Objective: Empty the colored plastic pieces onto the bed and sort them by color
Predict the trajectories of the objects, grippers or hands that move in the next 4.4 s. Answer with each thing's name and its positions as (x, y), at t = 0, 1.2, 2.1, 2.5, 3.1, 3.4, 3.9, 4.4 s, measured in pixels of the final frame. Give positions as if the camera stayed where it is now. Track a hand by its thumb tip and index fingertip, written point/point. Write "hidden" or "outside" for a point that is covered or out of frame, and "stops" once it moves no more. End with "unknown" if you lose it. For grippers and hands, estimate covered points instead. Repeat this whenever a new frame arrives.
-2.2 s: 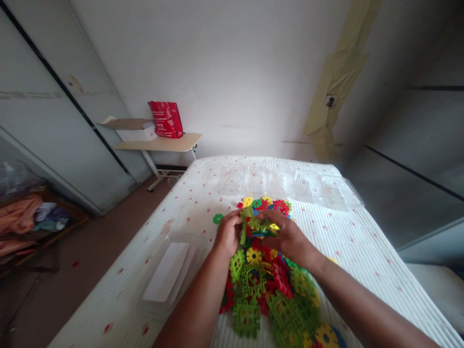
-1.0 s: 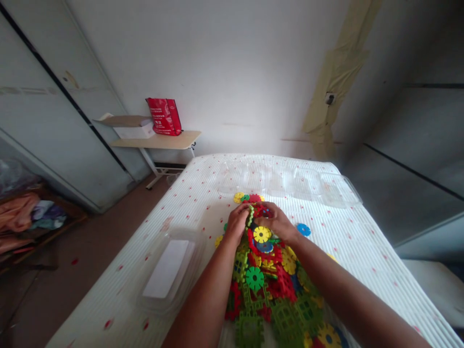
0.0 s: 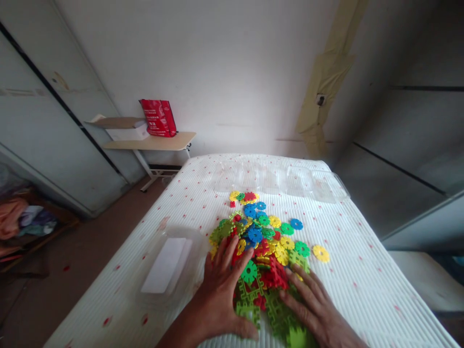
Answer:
pile of colorful plastic pieces: (262, 263) (261, 244) (261, 249) (264, 253) (259, 253) stops
left hand: (254, 333)/(248, 250) (252, 257)/(242, 229) (243, 230)/(234, 216) (246, 223)/(247, 216) (235, 218)/(232, 208) (236, 219)/(233, 209) (236, 221)/(234, 211) (233, 220)/(232, 210)
right hand: (297, 341)/(282, 296) (310, 238)/(308, 222) (273, 210)/(266, 207) (280, 213)/(269, 214) (270, 221)/(268, 209) (268, 221)/(265, 211) (268, 220)/(267, 215) (271, 223)/(270, 212)

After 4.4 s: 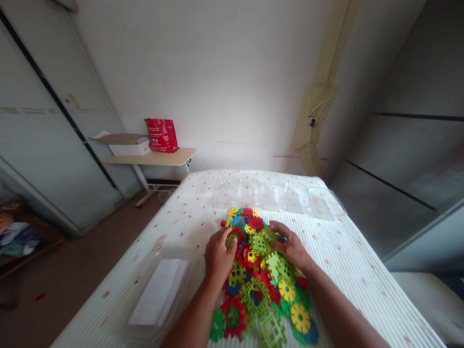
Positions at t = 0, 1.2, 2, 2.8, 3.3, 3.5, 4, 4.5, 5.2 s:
lime green plastic piece: (276, 264) hidden (278, 260) (277, 266) (326, 209) (335, 190) (318, 203) (319, 209) (318, 210)
left hand: (232, 238)/(232, 228) (235, 239)/(238, 241) (235, 241)/(240, 240) (233, 240)/(238, 239) (233, 238)/(236, 237) stops
right hand: (271, 242)/(269, 230) (261, 254)/(254, 233) (288, 264)/(276, 242) (280, 277)/(273, 249) (316, 226)/(316, 201) (330, 199)/(334, 182) (325, 209)/(313, 202) (320, 208)/(312, 206) (308, 262)/(303, 245)

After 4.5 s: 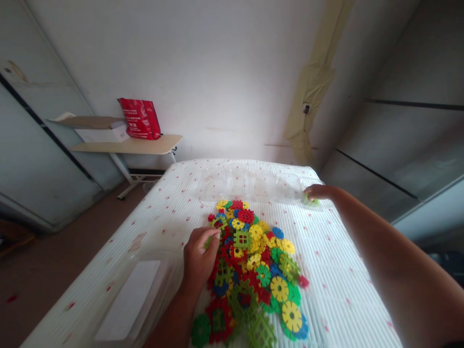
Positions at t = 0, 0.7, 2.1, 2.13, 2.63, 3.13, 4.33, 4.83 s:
lime green square grid piece: (242, 239) (242, 239) (241, 239) (242, 238) (315, 183) (305, 188) hidden hidden
left hand: (216, 235)/(219, 233) (216, 235)/(220, 233) (216, 236)/(220, 233) (216, 236)/(220, 233) (215, 235)/(218, 233) (215, 236)/(219, 233) (211, 263)/(224, 255) (204, 266)/(216, 256)
right hand: (312, 199)/(303, 197) (299, 257)/(294, 238) (244, 252)/(236, 230) (245, 251)/(237, 228) (317, 190)/(313, 179) (301, 189)/(299, 184) (263, 325)/(237, 307) (261, 324)/(248, 290)

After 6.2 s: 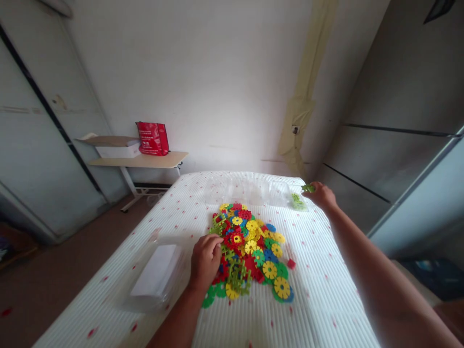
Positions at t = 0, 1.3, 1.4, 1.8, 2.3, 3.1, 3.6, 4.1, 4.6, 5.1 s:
right hand: (303, 193)/(311, 185) (293, 205)/(283, 201) (294, 207)/(283, 203) (297, 209)/(288, 207) (273, 200)/(261, 192) (243, 208)/(241, 207) (224, 200)/(216, 195) (219, 204)/(216, 205) (239, 184)/(232, 182) (273, 221)/(269, 220)

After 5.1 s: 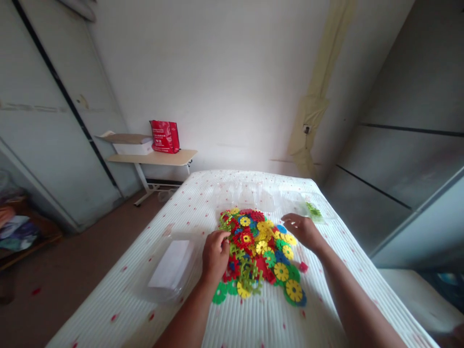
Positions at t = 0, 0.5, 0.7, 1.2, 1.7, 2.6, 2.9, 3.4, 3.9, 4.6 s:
lime green plastic gear: hidden hidden (222, 231) (222, 231) (222, 231) (219, 231) (219, 232) (280, 203) (317, 206) hidden
left hand: (224, 241)/(230, 235) (222, 242)/(229, 235) (221, 242)/(228, 235) (217, 241)/(223, 229) (215, 243)/(211, 224) (217, 243)/(208, 223) (217, 242)/(209, 222) stops
right hand: (286, 223)/(281, 222) (275, 227)/(270, 227) (277, 233)/(272, 232) (270, 231)/(263, 229) (219, 221)/(224, 214) (226, 239)/(224, 227) (224, 238)/(223, 227) (282, 212)/(276, 196) (322, 211)/(314, 201) (315, 209)/(306, 204)

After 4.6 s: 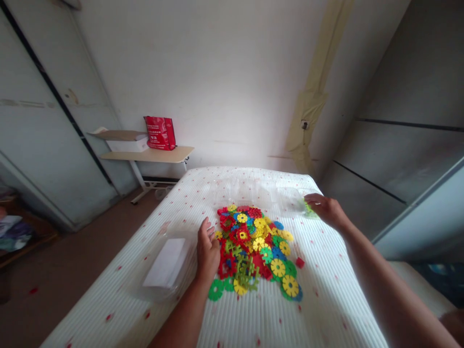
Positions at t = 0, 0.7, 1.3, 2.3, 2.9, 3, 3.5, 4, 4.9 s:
lime green lattice piece: (247, 272) (248, 266) (249, 279) (262, 278) (251, 289) (254, 289) (320, 189) (306, 196) hidden
right hand: (312, 206)/(303, 200) (250, 273)/(245, 257) (252, 288)/(250, 271) (271, 286)/(260, 265) (258, 299)/(247, 274) (258, 301)/(246, 274) (321, 195)/(321, 183) (313, 199)/(303, 193) (309, 192)/(305, 188)

